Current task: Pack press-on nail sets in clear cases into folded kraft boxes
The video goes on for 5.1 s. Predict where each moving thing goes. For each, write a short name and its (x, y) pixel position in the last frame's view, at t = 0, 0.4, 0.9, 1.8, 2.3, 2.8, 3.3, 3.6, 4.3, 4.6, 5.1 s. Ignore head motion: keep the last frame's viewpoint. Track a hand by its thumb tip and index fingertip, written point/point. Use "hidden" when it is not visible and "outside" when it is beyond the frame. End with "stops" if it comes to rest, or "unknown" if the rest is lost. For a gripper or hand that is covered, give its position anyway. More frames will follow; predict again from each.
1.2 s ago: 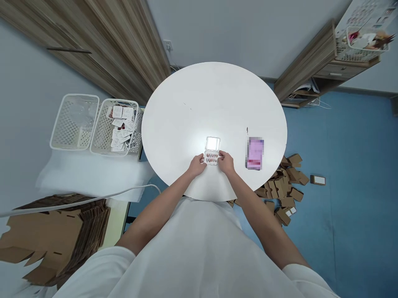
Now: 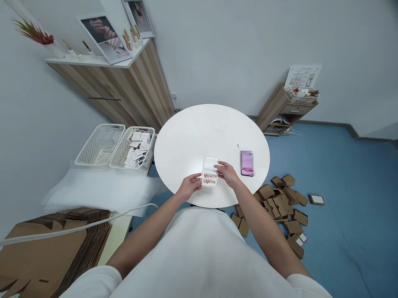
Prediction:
clear case of press-on nails: (210, 178) (209, 178) (210, 176) (213, 175) (214, 177) (215, 177) (216, 179) (214, 179) (180, 164) (169, 156) (167, 152)
left hand: (203, 182)/(202, 175) (201, 181)/(201, 175) (203, 180)/(204, 175) (207, 180)/(206, 174) (209, 180)/(207, 176) (210, 180)/(207, 174) (212, 190)/(211, 170) (209, 189)/(208, 171) (175, 172)/(174, 158) (164, 164)/(165, 152) (162, 158)/(164, 149)
right hand: (217, 167)/(218, 162) (218, 169)/(218, 167) (220, 173)/(219, 170) (221, 177)/(220, 174) (221, 181)/(222, 178) (221, 180)/(222, 179) (224, 181)/(223, 174) (221, 189)/(218, 169) (185, 172)/(185, 156) (173, 163)/(175, 151) (170, 159)/(173, 147)

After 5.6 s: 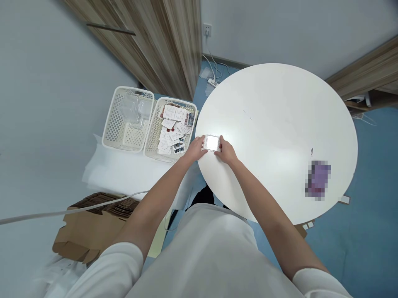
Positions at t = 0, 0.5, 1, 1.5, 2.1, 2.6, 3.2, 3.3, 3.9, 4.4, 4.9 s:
white foam wrapping sheet: (138, 171) (138, 171) (138, 171) (138, 171) (138, 171) (137, 174) (131, 182) (130, 184) (134, 184) (149, 184) (203, 180)
left hand: (207, 151)/(207, 140) (208, 153)/(206, 142) (210, 156)/(200, 139) (197, 189)/(192, 178) (169, 203)/(161, 195) (167, 196)/(163, 184) (157, 202)/(153, 199) (156, 204)/(159, 201) (149, 211)/(147, 209) (153, 201)/(150, 198) (191, 183)/(184, 176)
right hand: (216, 153)/(220, 135) (216, 155)/(223, 136) (228, 169)/(234, 154) (229, 192)/(225, 180) (178, 193)/(171, 183) (172, 178)/(169, 177) (154, 182)/(156, 182) (149, 184)/(152, 184) (161, 185)/(165, 173) (167, 179)/(161, 176) (230, 176)/(225, 171)

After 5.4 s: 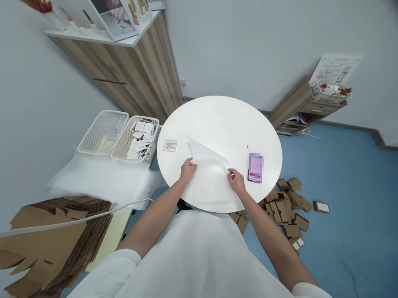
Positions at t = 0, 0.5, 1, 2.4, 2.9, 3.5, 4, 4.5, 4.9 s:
clear case of press-on nails: (170, 146) (170, 146) (170, 146) (170, 146) (170, 146) (170, 147) (176, 148) (205, 171) (213, 183)
white foam wrapping sheet: (210, 170) (213, 164) (215, 161) stops
left hand: (196, 166)/(193, 159) (200, 164)/(198, 157) (203, 183)/(204, 164) (165, 158)/(165, 147) (164, 154)/(166, 139) (165, 154)/(168, 145) (172, 156)/(174, 147) (201, 178)/(202, 168) (207, 191)/(208, 179)
right hand: (229, 175)/(228, 171) (230, 179)/(228, 175) (224, 187)/(226, 170) (195, 160)/(195, 152) (176, 156)/(179, 142) (176, 155)/(177, 144) (182, 159)/(185, 147) (211, 181)/(213, 168) (217, 193)/(219, 180)

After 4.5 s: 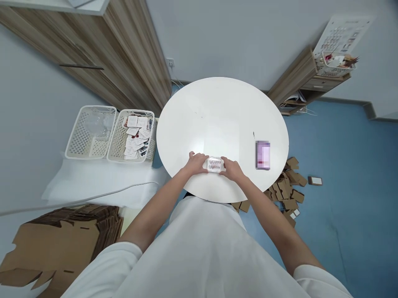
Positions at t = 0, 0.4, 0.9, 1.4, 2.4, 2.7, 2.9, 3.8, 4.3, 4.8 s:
clear case of press-on nails: (215, 165) (224, 176) (223, 177) (224, 175) (224, 175) (224, 175) (223, 172) (223, 174) hidden hidden
left hand: (210, 172)/(209, 160) (217, 183)/(216, 171) (215, 183)/(216, 169) (210, 189)/(210, 185) (210, 175)/(210, 177) (210, 171)/(210, 171) (209, 170)/(210, 169) (213, 183)/(216, 177) (213, 186)/(217, 181) (215, 168)/(214, 166)
right hand: (220, 173)/(221, 159) (227, 184)/(227, 170) (227, 183)/(227, 170) (230, 191)/(230, 188) (232, 176)/(232, 178) (232, 176)/(226, 174) (231, 177)/(225, 176) (225, 183)/(224, 178) (226, 187)/(225, 182) (226, 166)/(226, 167)

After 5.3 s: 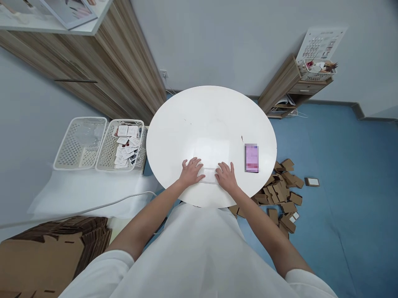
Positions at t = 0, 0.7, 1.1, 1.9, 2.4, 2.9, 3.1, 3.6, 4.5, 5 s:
left hand: (204, 177)/(204, 168) (209, 190)/(209, 178) (208, 188)/(211, 178) (208, 170)/(208, 166) (202, 164)/(200, 165) (199, 160)/(196, 159) (203, 162)/(199, 155) (211, 181)/(213, 168) (210, 187)/(213, 173) (210, 186)/(213, 173)
right hand: (216, 175)/(216, 172) (218, 189)/(216, 181) (219, 189)/(217, 180) (222, 168)/(220, 167) (220, 163)/(219, 162) (230, 163)/(230, 155) (227, 169)/(221, 160) (221, 178)/(215, 168) (224, 172)/(232, 168) (215, 173)/(215, 168)

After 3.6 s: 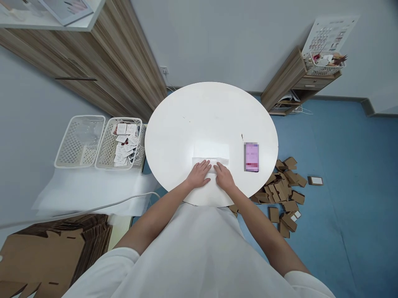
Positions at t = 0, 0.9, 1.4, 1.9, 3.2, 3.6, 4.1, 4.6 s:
left hand: (209, 180)/(212, 167) (208, 186)/(212, 172) (208, 185)/(211, 172) (210, 186)/(214, 176) (201, 168)/(199, 168) (205, 172)/(204, 168) (212, 186)/(217, 177) (210, 187)/(214, 175)
right hand: (220, 177)/(213, 167) (223, 171)/(231, 167) (213, 172)/(213, 167) (217, 172)/(213, 167) (215, 177)/(211, 169) (215, 177)/(211, 170) (215, 171)/(212, 170) (216, 178)/(211, 170)

